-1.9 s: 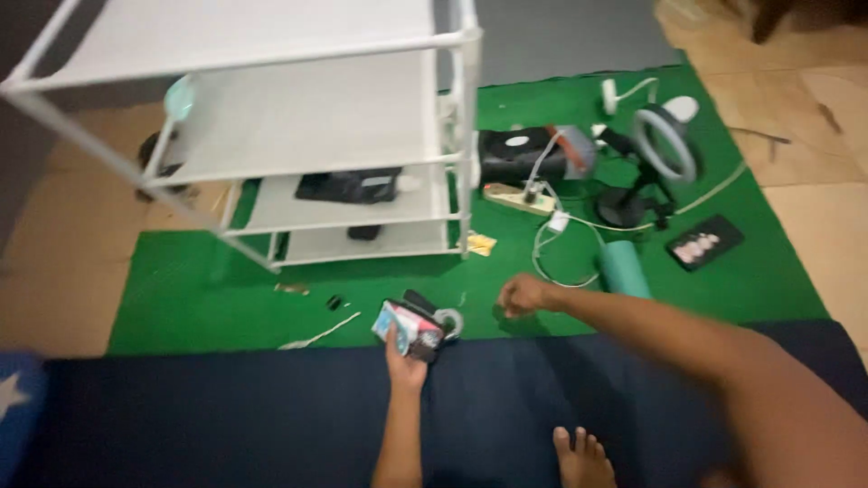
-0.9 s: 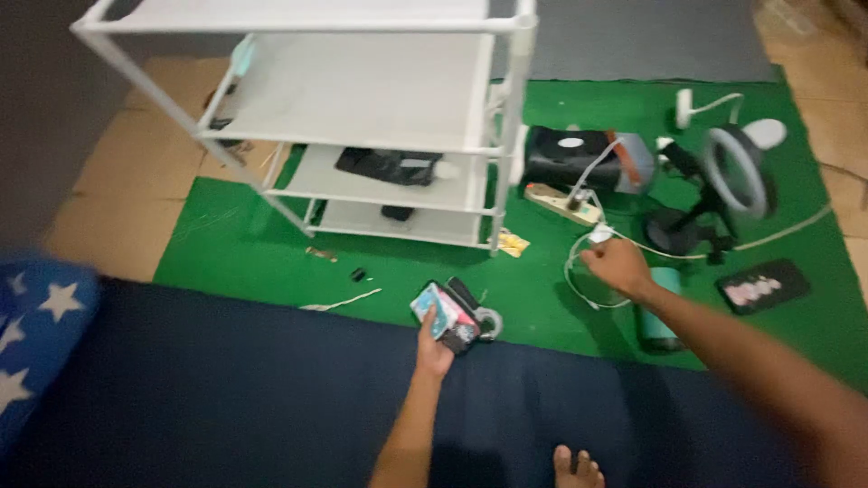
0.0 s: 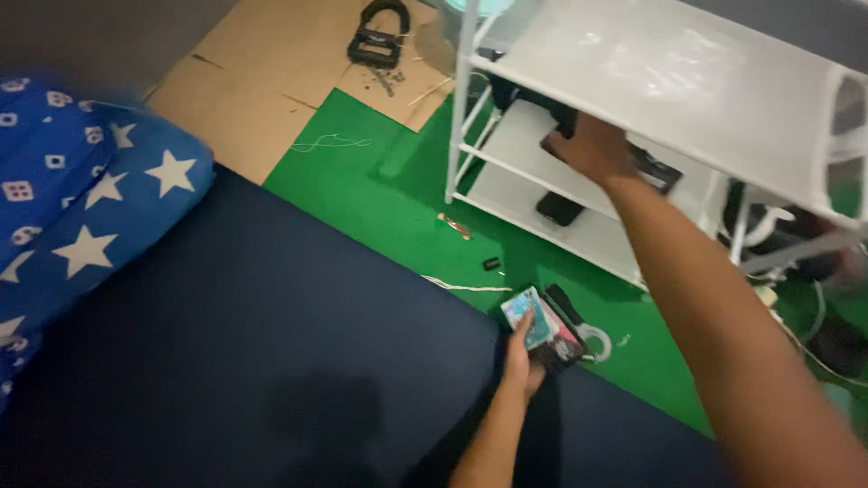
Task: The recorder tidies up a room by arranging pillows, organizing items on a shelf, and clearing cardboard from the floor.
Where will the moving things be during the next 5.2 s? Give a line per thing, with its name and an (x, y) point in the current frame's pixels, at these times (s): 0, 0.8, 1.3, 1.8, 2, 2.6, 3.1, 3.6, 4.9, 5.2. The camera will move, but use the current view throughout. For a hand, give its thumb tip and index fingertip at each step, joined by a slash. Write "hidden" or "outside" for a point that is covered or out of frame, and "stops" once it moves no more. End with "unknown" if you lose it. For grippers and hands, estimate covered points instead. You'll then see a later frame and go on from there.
bundle of small items with blue packet: (549, 329) (543, 325) (539, 319) (540, 315) (539, 319) (536, 321) (521, 314) (521, 314) (509, 300) (516, 297)
black waist bag: (522, 98) (576, 136) (600, 184) (599, 177) (607, 183) (605, 181) (592, 173) stops
black phone case: (559, 207) (559, 207) (559, 207) (559, 207) (559, 207) (559, 207) (559, 207) (524, 199) (531, 287) (545, 291)
left hand: (531, 315)/(541, 309) (528, 312)/(536, 305) (524, 307)/(532, 299) (525, 305)/(529, 296) (525, 309)/(530, 300) (523, 313)/(527, 305) (508, 310)/(515, 305) (508, 309)/(515, 301) (507, 295)/(520, 285) (528, 298)/(537, 289)
right hand: (550, 138)/(574, 101) (619, 125)/(625, 117) (679, 246)/(670, 218) (631, 240)/(685, 180) (632, 237)/(692, 174) (645, 234)/(673, 197) (539, 228)/(553, 216) (517, 204)/(537, 193) (546, 324)/(553, 286) (555, 331)/(571, 282)

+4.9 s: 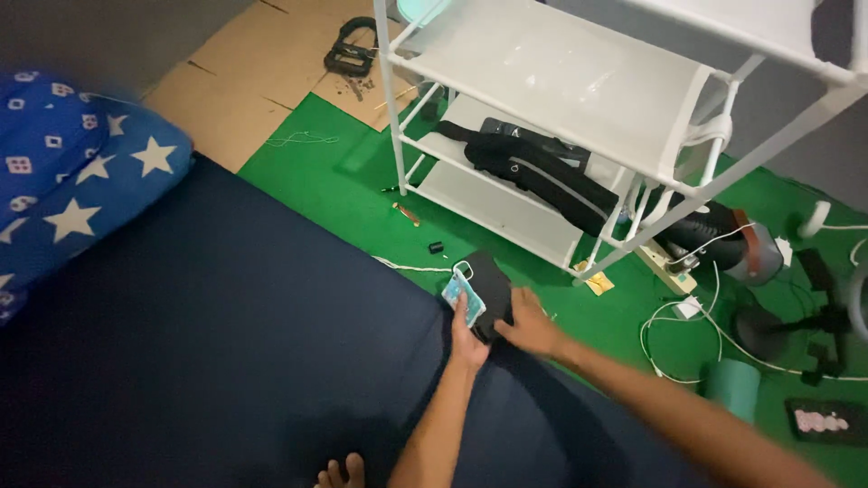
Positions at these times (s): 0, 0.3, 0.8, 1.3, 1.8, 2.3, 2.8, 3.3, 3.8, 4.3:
bundle of small items with blue packet: (465, 300) (473, 297) (476, 299) (479, 308) (488, 308) (526, 271) outside hidden hidden hidden
black phone case: (487, 289) (498, 293) (497, 296) (489, 305) (503, 305) (545, 296) outside hidden hidden hidden
small round black gadget: hidden hidden (547, 371) (570, 346) (581, 279) hidden hidden hidden hidden hidden
left hand: (463, 294)/(477, 286) (483, 298)/(493, 292) (480, 302)/(488, 294) (478, 307)/(484, 298) (490, 308)/(498, 300) (535, 283)/(539, 279) outside unknown
right hand: (496, 323)/(507, 289) (501, 329)/(520, 284) (553, 260)/(565, 238) (563, 362)/(567, 326) (577, 302)/(579, 292) (549, 251)/(572, 248) outside unknown

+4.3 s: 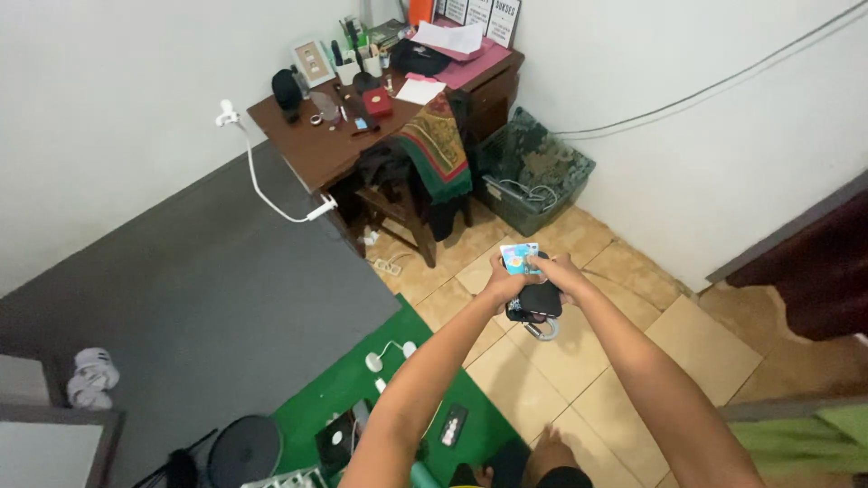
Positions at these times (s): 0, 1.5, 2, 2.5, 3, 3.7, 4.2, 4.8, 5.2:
bundle of small items with blue packet: (526, 275) (544, 71) (514, 41) (484, 58) (466, 64) (466, 63) (466, 63) hidden hidden
black phone case: (540, 297) (556, 92) (525, 56) (495, 69) (478, 76) (478, 63) (478, 63) hidden hidden
left hand: (544, 276)/(506, 252) (550, 100)/(536, 103) (515, 71)/(506, 74) (486, 81)/(483, 84) (469, 88)/(465, 91) (462, 92)/(454, 92) (478, 108)/(471, 108) (568, 262)/(569, 265) (644, 328)/(645, 337)
right hand: (529, 257)/(532, 268) (544, 101)/(552, 112) (510, 71)/(514, 81) (484, 87)/(489, 92) (474, 88)/(476, 92) (494, 93)/(495, 98) (481, 91)/(481, 95) (474, 143)/(472, 147) (510, 245)/(502, 247)

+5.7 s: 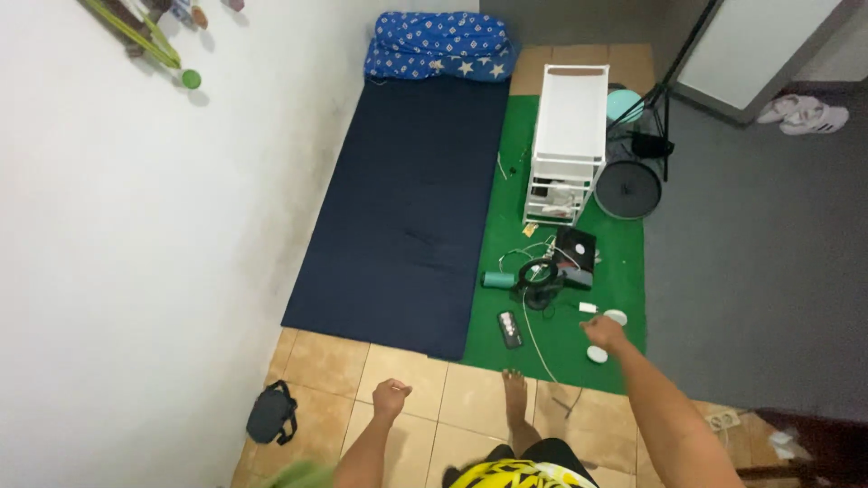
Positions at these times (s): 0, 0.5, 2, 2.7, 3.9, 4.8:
white head strap mount: hidden hidden hidden (559, 243) (510, 286) (510, 286)
left hand: (413, 384)/(406, 387) (423, 264)/(426, 266) (557, 140)/(569, 133) (576, 204)/(591, 205) (540, 213)/(550, 206) (513, 195)/(532, 192)
right hand: (579, 322)/(588, 327) (566, 252)/(574, 256) (567, 218)/(577, 223) (575, 226)/(573, 232) (536, 252)/(540, 253) (528, 192)/(539, 187)

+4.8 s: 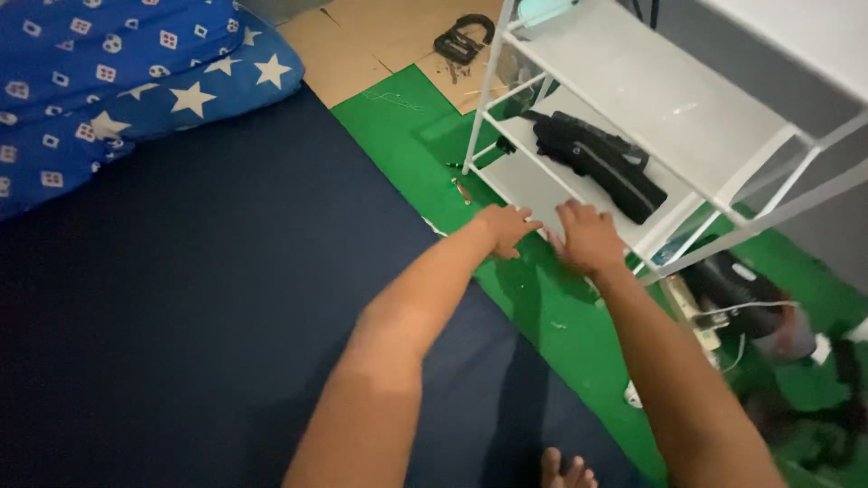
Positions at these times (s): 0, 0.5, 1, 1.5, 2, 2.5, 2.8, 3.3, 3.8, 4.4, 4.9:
black waist bag: (601, 167) (577, 171) (479, 227) (455, 243) (422, 260) (459, 278) stops
flat grey water pouch with white cap: (606, 141) (606, 141) (606, 141) (606, 141) (606, 141) (606, 141) (572, 179) (490, 191) (463, 238) stops
left hand: (513, 258)/(543, 224) (456, 293)/(481, 259) (377, 424)/(367, 405) outside outside outside outside (385, 341)/(386, 341) (419, 278)/(422, 279) (415, 252)/(416, 250) (422, 255)/(426, 255)
right hand: (555, 229)/(568, 204) (576, 206)/(602, 164) (495, 257)/(495, 238) (474, 271)/(470, 259) (496, 273)/(493, 249) (551, 239)/(558, 210) (616, 222)/(631, 188) (540, 239)/(535, 208) (498, 279)/(498, 257) (606, 286)/(596, 291) (570, 221)/(573, 209)

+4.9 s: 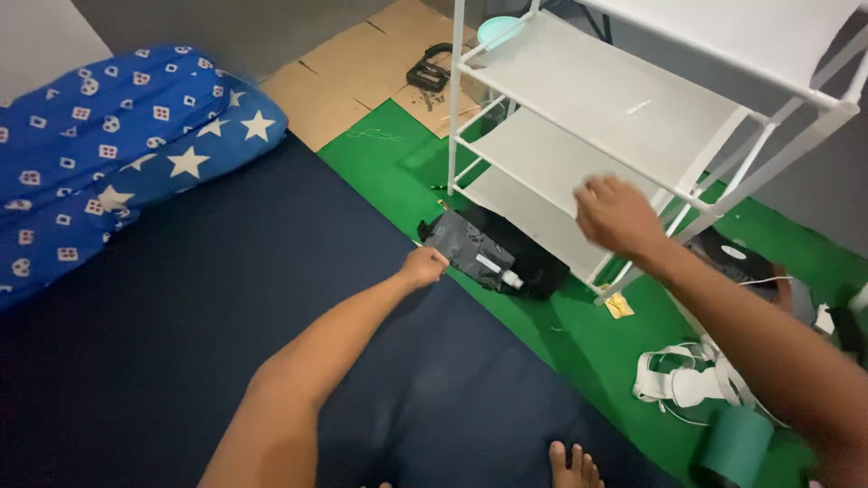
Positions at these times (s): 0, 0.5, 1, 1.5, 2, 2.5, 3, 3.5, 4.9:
clear plastic bag: (624, 106) (624, 122) (501, 257) (514, 293) (514, 293) (514, 293) hidden hidden hidden
white shelf rack: (637, 122) (637, 122) (637, 122) (637, 122) (618, 109) outside outside outside (579, 5)
left hand: (443, 265)/(446, 265) (441, 263)/(444, 265) (441, 261)/(444, 263) (443, 124)/(445, 140) outside outside outside outside outside
right hand: (582, 212)/(584, 201) (560, 151)/(573, 134) (541, 296)/(543, 291) (717, 283)/(717, 282) outside outside unknown

